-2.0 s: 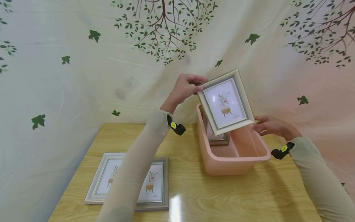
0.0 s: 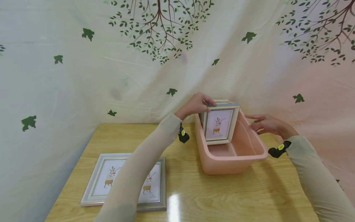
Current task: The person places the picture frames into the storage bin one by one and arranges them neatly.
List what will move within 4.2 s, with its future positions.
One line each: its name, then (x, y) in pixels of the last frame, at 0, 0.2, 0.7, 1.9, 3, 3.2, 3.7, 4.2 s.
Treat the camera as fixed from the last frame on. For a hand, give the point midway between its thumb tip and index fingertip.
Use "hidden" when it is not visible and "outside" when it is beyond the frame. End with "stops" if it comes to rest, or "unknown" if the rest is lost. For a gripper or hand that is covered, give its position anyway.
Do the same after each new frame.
left hand: (213, 109) (212, 110) (211, 113) (211, 114) (199, 112) (193, 115) (172, 129) (151, 145)

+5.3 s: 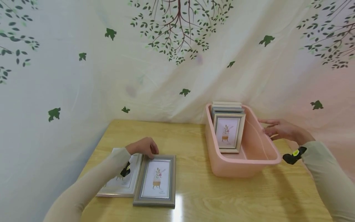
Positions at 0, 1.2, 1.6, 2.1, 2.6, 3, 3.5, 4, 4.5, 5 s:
gray metallic picture frame: (157, 179) (158, 175) (158, 176) (158, 176) (158, 175) (158, 174) (158, 174) (159, 173) (161, 170) (163, 159)
left hand: (156, 156) (159, 151) (157, 154) (154, 154) (155, 152) (155, 152) (156, 150) (158, 148) (161, 145) (162, 135)

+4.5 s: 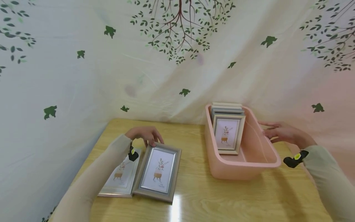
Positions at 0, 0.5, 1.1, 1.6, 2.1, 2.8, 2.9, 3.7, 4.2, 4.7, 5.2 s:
gray metallic picture frame: (159, 171) (162, 160) (164, 156) (167, 150) (173, 139) (183, 129) (184, 128) (198, 111) (210, 106) (225, 103) (237, 104)
left hand: (159, 145) (161, 135) (163, 132) (166, 126) (169, 116) (177, 105) (178, 103) (187, 86) (197, 83) (209, 82) (222, 85)

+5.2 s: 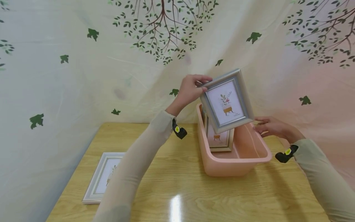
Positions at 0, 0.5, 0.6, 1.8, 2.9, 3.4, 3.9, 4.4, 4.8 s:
gray metallic picture frame: (226, 102) (222, 113) (222, 114) (224, 130) (222, 137) stops
left hand: (209, 84) (212, 94) (212, 95) (217, 113) (216, 120) stops

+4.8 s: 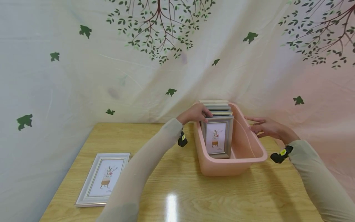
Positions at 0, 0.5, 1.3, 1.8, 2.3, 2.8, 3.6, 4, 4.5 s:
white-silver picture frame: (106, 178) (106, 178) (106, 178) (106, 178) (106, 178) (106, 178) (106, 178) (106, 178) (99, 183)
left hand: (211, 119) (210, 117) (201, 116) (185, 123) (158, 136) (135, 146) (107, 154) (102, 155) (101, 156)

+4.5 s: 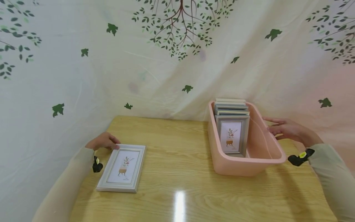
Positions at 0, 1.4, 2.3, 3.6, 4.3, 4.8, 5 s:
white-silver picture frame: (124, 167) (128, 170) (136, 168) (162, 149) (174, 138) (187, 123) (192, 116)
left hand: (120, 147) (125, 145) (139, 138) (152, 119) (161, 109) (172, 95) (175, 89)

